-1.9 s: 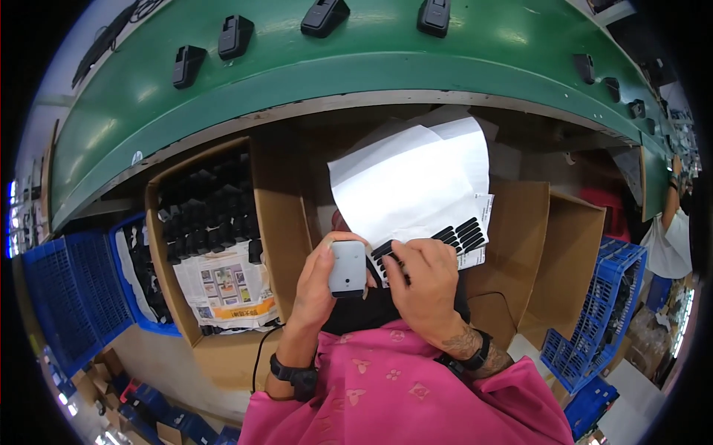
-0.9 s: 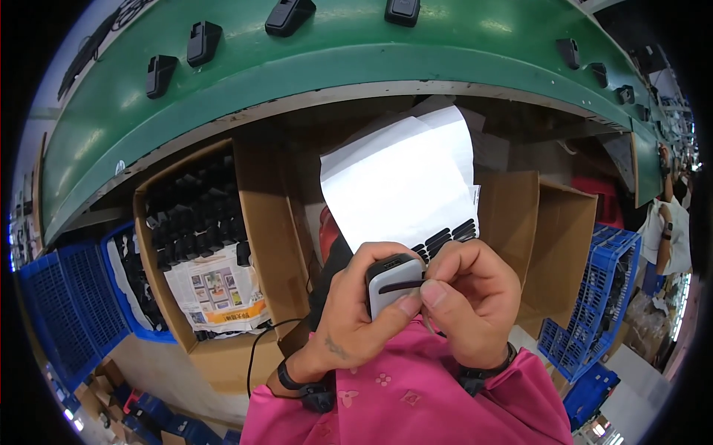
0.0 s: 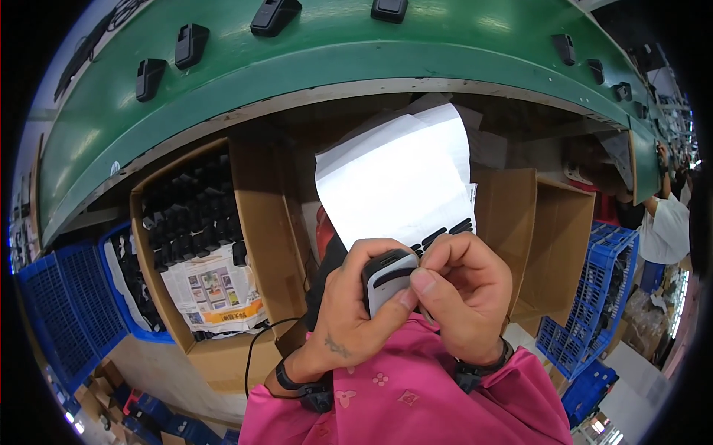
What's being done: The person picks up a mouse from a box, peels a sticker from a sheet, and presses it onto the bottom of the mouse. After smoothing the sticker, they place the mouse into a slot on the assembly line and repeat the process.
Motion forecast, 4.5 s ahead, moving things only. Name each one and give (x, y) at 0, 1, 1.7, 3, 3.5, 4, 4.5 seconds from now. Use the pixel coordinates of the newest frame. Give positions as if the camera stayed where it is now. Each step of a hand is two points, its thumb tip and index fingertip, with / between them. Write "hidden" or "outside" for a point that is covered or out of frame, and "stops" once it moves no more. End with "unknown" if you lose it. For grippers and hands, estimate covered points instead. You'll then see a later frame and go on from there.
black mouse-like device with gray base: (391, 283) (349, 255) (230, 255) stops
black mouse-like device with gray base: (149, 78) (149, 78) (149, 78) (384, 240) (409, 264) (425, 272) (424, 270)
black strip sticker: (393, 276) (344, 231) hidden hidden hidden hidden hidden
black strip sticker: hidden hidden hidden (422, 238) (447, 274) (435, 264) (432, 261)
left hand: (414, 293)/(402, 251) (313, 238)/(345, 224) (233, 259)/(222, 257) (397, 244)/(383, 199) (426, 277)/(418, 221) (438, 282)/(437, 236) (438, 282)/(434, 238)
right hand: (424, 279)/(429, 267) (467, 241)/(477, 257) (477, 227)/(483, 241) (431, 247)/(441, 244) (480, 274)/(485, 272) (466, 269)/(468, 265) (460, 267)/(464, 263)

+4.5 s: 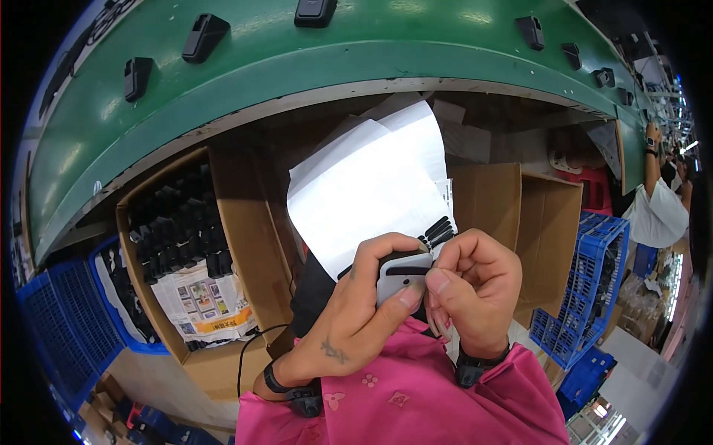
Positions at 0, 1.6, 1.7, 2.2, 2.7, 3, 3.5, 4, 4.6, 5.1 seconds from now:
black mouse-like device with gray base: (402, 277) (390, 272) (384, 270) (383, 271) (307, 252) (317, 248) (300, 248) (358, 279) (370, 282) (369, 281)
black strip sticker: (407, 270) (393, 261) (384, 251) (348, 268) (316, 283) (328, 282) hidden hidden hidden hidden
black strip sticker: hidden hidden hidden hidden hidden hidden (367, 284) (380, 294) (371, 286) (368, 284)
left hand: (414, 291)/(409, 245) (405, 284)/(394, 239) (402, 277)/(389, 232) (373, 273)/(372, 221) (267, 248)/(302, 202) (272, 248)/(310, 195) (338, 274)/(294, 199) (369, 298)/(342, 241) (384, 301)/(365, 244) (384, 300)/(364, 244)
right hand: (436, 276)/(440, 270) (428, 252)/(440, 260) (435, 247)/(444, 258) (405, 281)/(403, 258) (363, 282)/(370, 250) (362, 281)/(369, 259) (384, 291)/(390, 289) (415, 292)/(423, 281) (402, 288)/(412, 280) (398, 285)/(404, 275)

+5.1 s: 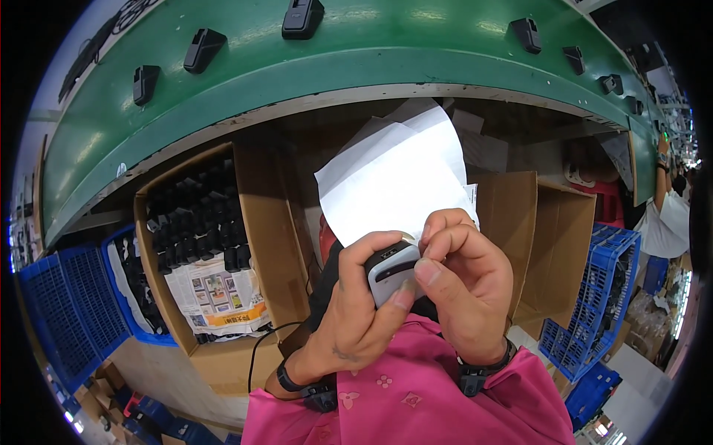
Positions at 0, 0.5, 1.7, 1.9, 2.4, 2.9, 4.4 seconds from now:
black mouse-like device with gray base: (393, 273) (392, 273) (391, 273) (391, 273) (363, 259) (203, 269) hidden
black mouse-like device with gray base: (145, 83) (145, 83) (145, 83) (145, 83) (145, 83) (145, 83) (112, 78)
black strip sticker: (396, 270) (397, 272) (391, 267) (391, 269) (354, 243) hidden hidden
right hand: (424, 272)/(430, 263) (428, 272)/(434, 265) (419, 264)/(424, 255) (418, 262)/(424, 253) (435, 239)/(441, 245) (524, 201)/(525, 204) (445, 241)/(476, 214)

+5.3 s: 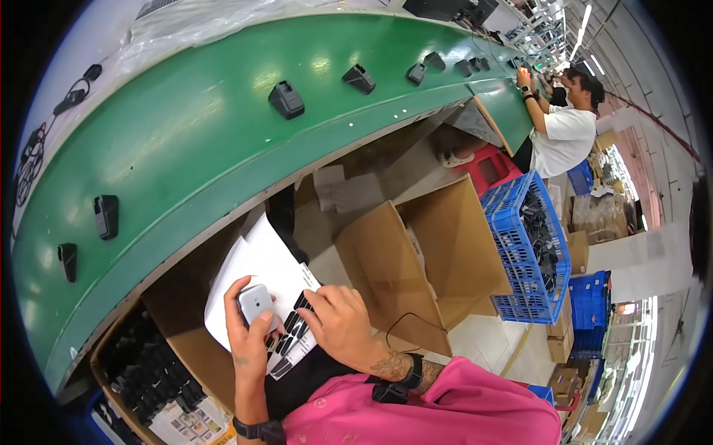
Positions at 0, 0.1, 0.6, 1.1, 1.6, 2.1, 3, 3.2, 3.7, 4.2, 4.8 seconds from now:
black mouse-like device with gray base: (257, 306) (257, 307) (275, 322) (300, 347) (300, 346) (299, 346) (287, 345) (289, 360) (250, 314) (248, 312) (293, 351)
black strip sticker: hidden hidden hidden hidden hidden hidden (264, 345) (264, 342) (263, 333) (260, 332) hidden
black strip sticker: hidden hidden (317, 318) (284, 344) (282, 345) (282, 344) hidden hidden hidden hidden hidden
black strip sticker: hidden hidden hidden hidden hidden hidden hidden hidden hidden (284, 374) (275, 356)
left hand: (267, 314)/(250, 279) (267, 315)/(249, 280) (279, 325)/(261, 295) (296, 357)/(283, 321) (294, 355)/(283, 321) (297, 355)/(282, 323) (269, 360)/(253, 324) (271, 358)/(264, 326) (228, 314)/(235, 289) (232, 315)/(233, 287) (298, 364)/(266, 325)
right hand: (307, 312)/(312, 293) (307, 311)/(312, 298) (331, 317)/(335, 314) (302, 334)/(310, 332) (301, 338)/(306, 334) (296, 332)/(306, 331) (297, 352)/(296, 341) (288, 354)/(281, 337) (292, 359)/(279, 340) (297, 368)/(293, 366) (293, 350)/(294, 340)

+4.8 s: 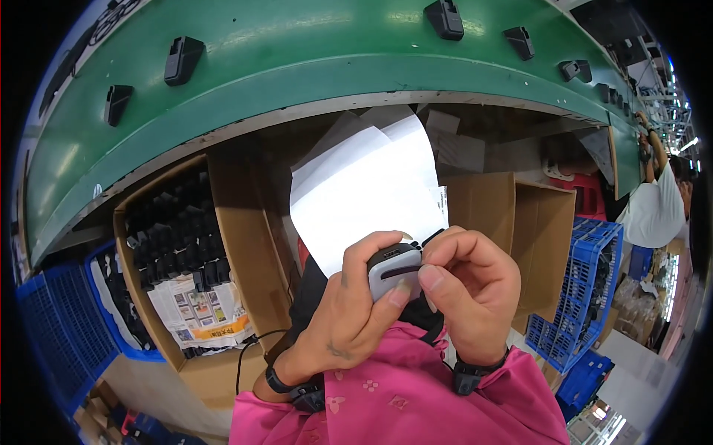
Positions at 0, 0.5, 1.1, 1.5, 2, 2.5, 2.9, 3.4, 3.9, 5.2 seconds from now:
black strip sticker: (400, 270) (399, 271) (404, 268) (407, 270) (396, 272) (394, 272) (386, 270) (386, 269) (385, 268) (381, 254)
left hand: (406, 289)/(392, 229) (404, 285)/(390, 230) (394, 282)/(378, 227) (397, 284)/(381, 229) (401, 283)/(386, 230) (399, 285)/(384, 234) (386, 284)/(379, 235) (388, 283)/(380, 235) (387, 283)/(381, 234) (367, 270)/(383, 237)
right hand: (430, 271)/(433, 260) (429, 273)/(431, 261) (431, 273)/(432, 260) (432, 275)/(442, 257) (422, 279)/(430, 261) (417, 276)/(429, 261) (413, 274)/(423, 260) (411, 271)/(422, 261) (412, 266)/(423, 255) (415, 248)/(416, 239)

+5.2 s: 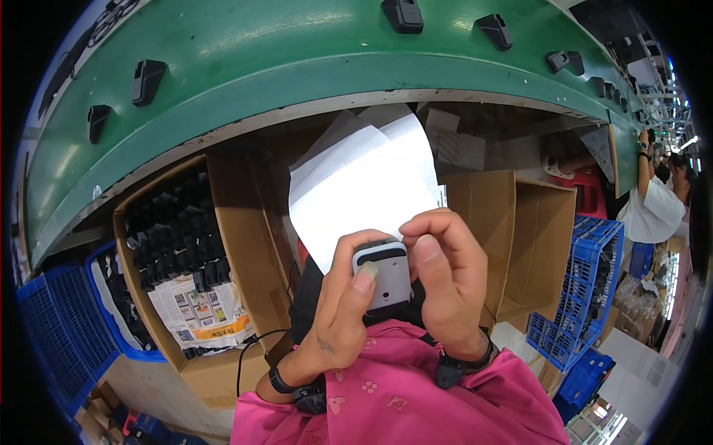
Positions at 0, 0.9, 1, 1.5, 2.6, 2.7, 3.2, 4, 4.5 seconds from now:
black mouse-like device with gray base: (382, 275) (183, 251) (184, 284) (195, 287) hidden hidden (192, 287) stops
black mouse-like device with gray base: (97, 122) (97, 122) (97, 122) (97, 122) (357, 237) (354, 235) (373, 245) (400, 280) (401, 281)
black strip sticker: hidden hidden hidden hidden hidden hidden (447, 265) (404, 275) (407, 277)
left hand: (366, 271)/(383, 238) (179, 251)/(178, 249) (190, 274)/(182, 282) (199, 291)/(189, 290) (377, 255)/(348, 199) (373, 251)/(344, 197) (387, 257)/(371, 211) (415, 296)/(400, 244) (416, 294)/(401, 242)
right hand: (416, 249)/(416, 240) (472, 198)/(464, 201) (491, 198)/(483, 200) (473, 198)/(467, 203) (396, 252)/(406, 232) (397, 252)/(405, 234) (460, 267)/(461, 266) (437, 275)/(435, 271) (441, 275)/(442, 272)

